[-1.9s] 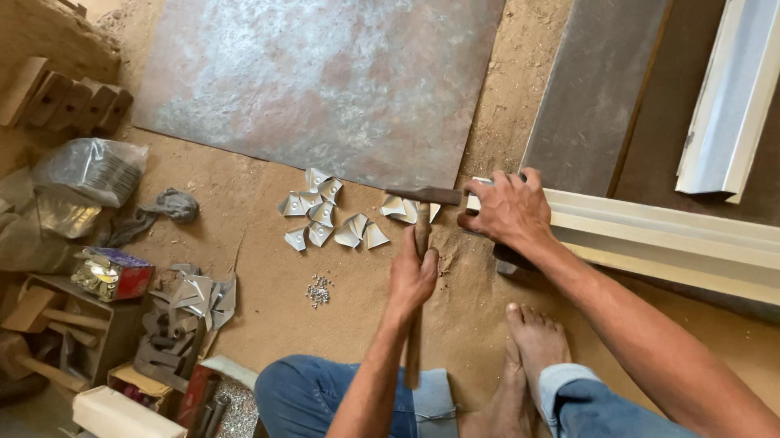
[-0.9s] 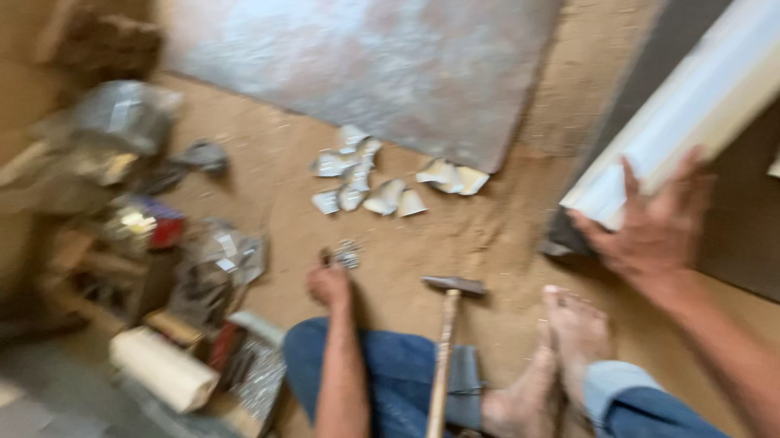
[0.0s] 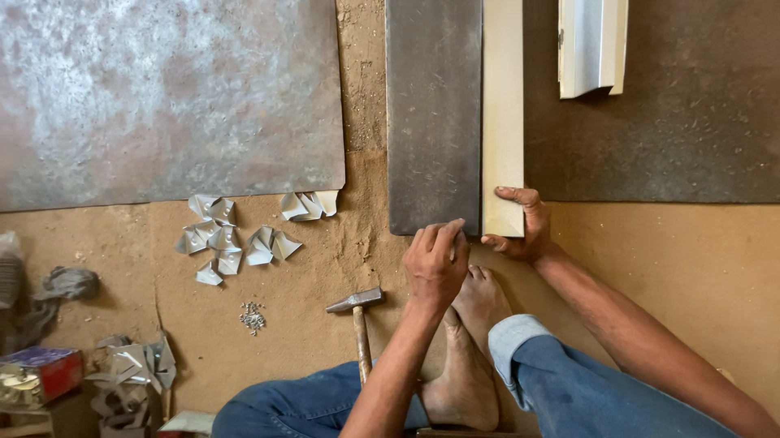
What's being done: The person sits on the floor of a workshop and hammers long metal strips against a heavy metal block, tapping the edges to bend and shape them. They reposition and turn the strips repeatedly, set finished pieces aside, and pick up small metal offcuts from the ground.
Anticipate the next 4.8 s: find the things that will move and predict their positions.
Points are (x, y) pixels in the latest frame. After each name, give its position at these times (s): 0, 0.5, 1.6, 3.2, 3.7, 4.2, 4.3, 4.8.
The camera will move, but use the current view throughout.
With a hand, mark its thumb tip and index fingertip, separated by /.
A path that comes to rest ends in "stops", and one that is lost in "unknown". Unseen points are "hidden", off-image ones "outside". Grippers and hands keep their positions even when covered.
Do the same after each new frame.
wooden-handled hammer: (362, 344) (360, 347) (411, 315) (380, 355) stops
long cream folded metal strip: (503, 116) (481, 113) (460, 94) (443, 118) stops
left hand: (459, 234)/(459, 219) (371, 366)/(356, 341) (426, 341)/(420, 327) (201, 353)/(189, 350) (256, 292)/(252, 287) (376, 268)/(370, 260) (401, 251)/(397, 242) (440, 235)/(403, 210)
right hand: (482, 241)/(504, 192) (444, 243)/(464, 198) (445, 238)/(448, 192) (458, 230)/(460, 188) (502, 221)/(515, 174) (498, 214)/(517, 164) (496, 209)/(516, 161) (488, 182)/(509, 137)

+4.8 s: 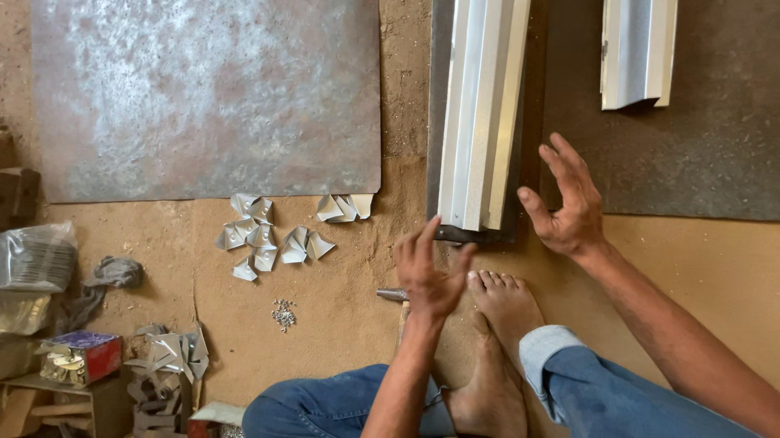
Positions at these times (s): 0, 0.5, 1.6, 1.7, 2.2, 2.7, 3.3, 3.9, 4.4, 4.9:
wooden-handled hammer: (401, 319) (401, 319) (401, 319) (397, 334) (409, 347) (391, 319) (409, 291) (392, 344) (406, 315) (396, 315)
long cream folded metal strip: (483, 112) (433, 118) (446, 120) (445, 120) (445, 126) (447, 112) (446, 105) (448, 122) (435, 115) (464, 121)
left hand: (470, 243)/(434, 216) (434, 251)/(397, 211) (444, 291)/(415, 257) (420, 339)/(399, 305) (418, 332)/(403, 323) (402, 319)/(388, 312) (404, 310)/(398, 302) (400, 353)/(396, 345) (423, 314)/(423, 312) (422, 315)/(422, 312)
right hand: (521, 192)/(544, 148) (443, 146)/(450, 168) (456, 250)/(441, 191) (456, 250)/(439, 193) (464, 245)/(436, 194) (459, 247)/(434, 193) (460, 247)/(441, 194) (405, 226)/(413, 186) (405, 202)/(432, 191) (441, 147)/(463, 153)

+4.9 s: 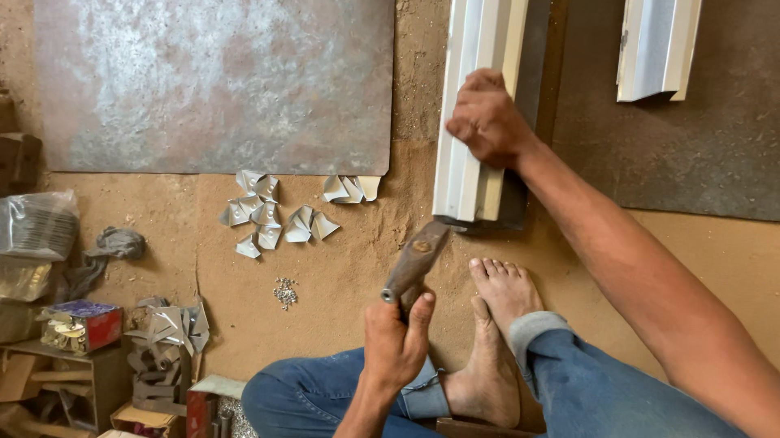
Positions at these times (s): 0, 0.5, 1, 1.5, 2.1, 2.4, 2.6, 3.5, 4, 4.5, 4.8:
wooden-handled hammer: (407, 290) (460, 246) (407, 269) (398, 332) (398, 332) (398, 332) (398, 332) (398, 332) (398, 332) (400, 313) (359, 276)
long cream folded metal strip: (479, 103) (483, 102) (483, 91) (505, 140) (546, 126) (610, 139) (610, 139) (642, 156) (575, 171) (574, 176) (565, 173)
small folded metal corner piece: (268, 237) (268, 237) (268, 237) (268, 237) (264, 243) (462, 251) (480, 253) (404, 220) (405, 189) hidden hidden
left hand: (428, 294)/(428, 291) (470, 252)/(450, 246) (418, 276)/(404, 271) (346, 261)/(333, 250) (270, 246)/(253, 241) (457, 269)/(434, 250) (488, 286)/(455, 244) (416, 234)/(400, 204) (412, 204)/(402, 171) (424, 310)/(400, 289) (378, 272)/(370, 264)
right hand: (455, 129)/(475, 137) (460, 96)/(518, 31) (471, 103)/(518, 34) (490, 283)/(485, 269) (490, 276)/(484, 261) (487, 261)/(481, 240) (481, 254)/(469, 254) (468, 162)/(483, 115) (437, 205)/(445, 163) (392, 199)/(396, 163) (389, 193)/(396, 155)

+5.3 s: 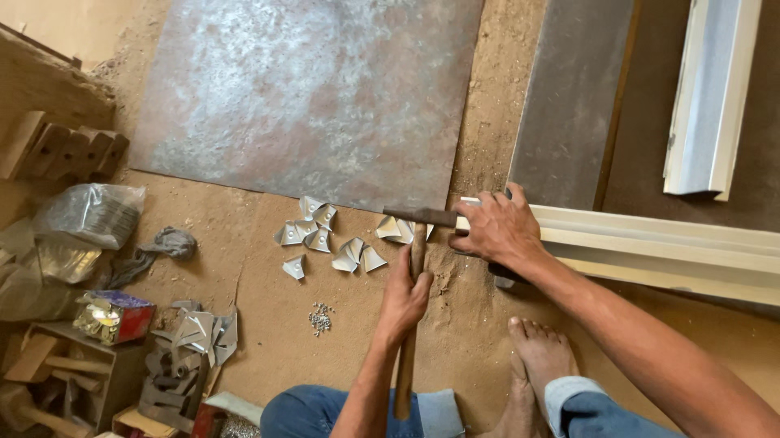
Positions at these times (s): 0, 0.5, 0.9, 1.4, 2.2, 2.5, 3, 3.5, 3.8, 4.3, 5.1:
wooden-handled hammer: (414, 270) (423, 375) (423, 375) (423, 375) (423, 375) (423, 375) (423, 375) (445, 376) (499, 339) (488, 335) (496, 333)
long cream folded metal strip: (634, 246) (570, 191) (576, 152) (578, 141) (613, 175) (607, 184) (604, 187) (581, 182) (574, 181) (578, 170) (574, 160)
left hand: (423, 276)/(413, 252) (341, 330)/(327, 320) (319, 322)/(309, 312) (324, 319)/(306, 308) (336, 313)/(327, 303) (473, 317)/(472, 303) (530, 307)/(524, 289) (437, 410)/(432, 380) (486, 364)/(467, 355) (481, 367)/(462, 352) (484, 356)/(464, 343)
right hand: (449, 245)/(457, 211) (478, 260)/(462, 228) (502, 266)/(519, 215) (494, 259)/(518, 215) (571, 306)/(598, 268) (565, 317)/(593, 276) (548, 312)/(580, 273) (526, 298)/(557, 261) (522, 298)/(550, 260) (522, 302)/(546, 262) (522, 295)/(540, 259)

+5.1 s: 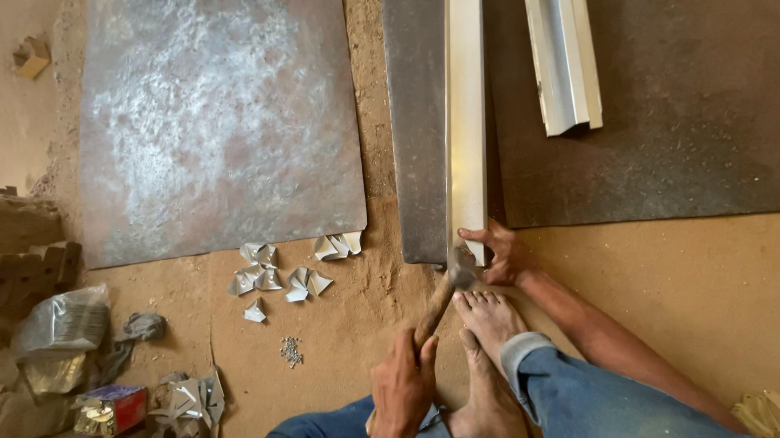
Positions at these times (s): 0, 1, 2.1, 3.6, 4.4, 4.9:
wooden-handled hammer: (434, 314) (387, 382) (407, 387) (407, 387) (411, 362) (403, 337)
long cream folded metal strip: (466, 131) (469, 150) (444, 151) (402, 161) (409, 162) (409, 163)
left hand: (429, 338)/(411, 332) (425, 362)/(417, 347) (321, 327)/(315, 318) (410, 265)/(401, 247) (419, 374)/(402, 342) (407, 352)/(400, 346)
right hand: (461, 269)/(461, 232) (466, 274)/(462, 233) (527, 208)/(522, 186) (411, 188)/(427, 200) (436, 270)/(410, 225) (438, 269)/(409, 225)

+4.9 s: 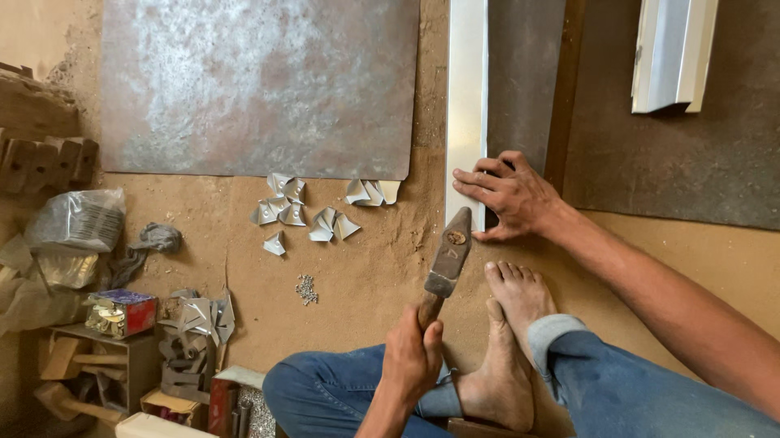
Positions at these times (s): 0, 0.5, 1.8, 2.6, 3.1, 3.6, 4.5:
wooden-handled hammer: (433, 298) (430, 274) (403, 321) (477, 270) (440, 276) (406, 315) (411, 319)
long cream folded metal strip: (467, 114) (466, 102) (466, 103) (498, 106) (499, 99) outside outside
long cream folded metal strip: (674, 56) (674, 56) (674, 56) (674, 56) (674, 56) (674, 56) (688, 4)
left hand: (437, 314)/(428, 306) (435, 304)/(422, 302) (419, 338)/(408, 343) (488, 273)/(470, 268) (443, 284)/(426, 285) (422, 319)/(415, 321) (424, 321)/(420, 329)
right hand: (477, 235)/(458, 183) (475, 238)/(457, 184) (429, 203)/(458, 183) (478, 141)/(507, 78) (491, 179)/(536, 121) (493, 293)/(488, 271) (502, 286)/(493, 265)

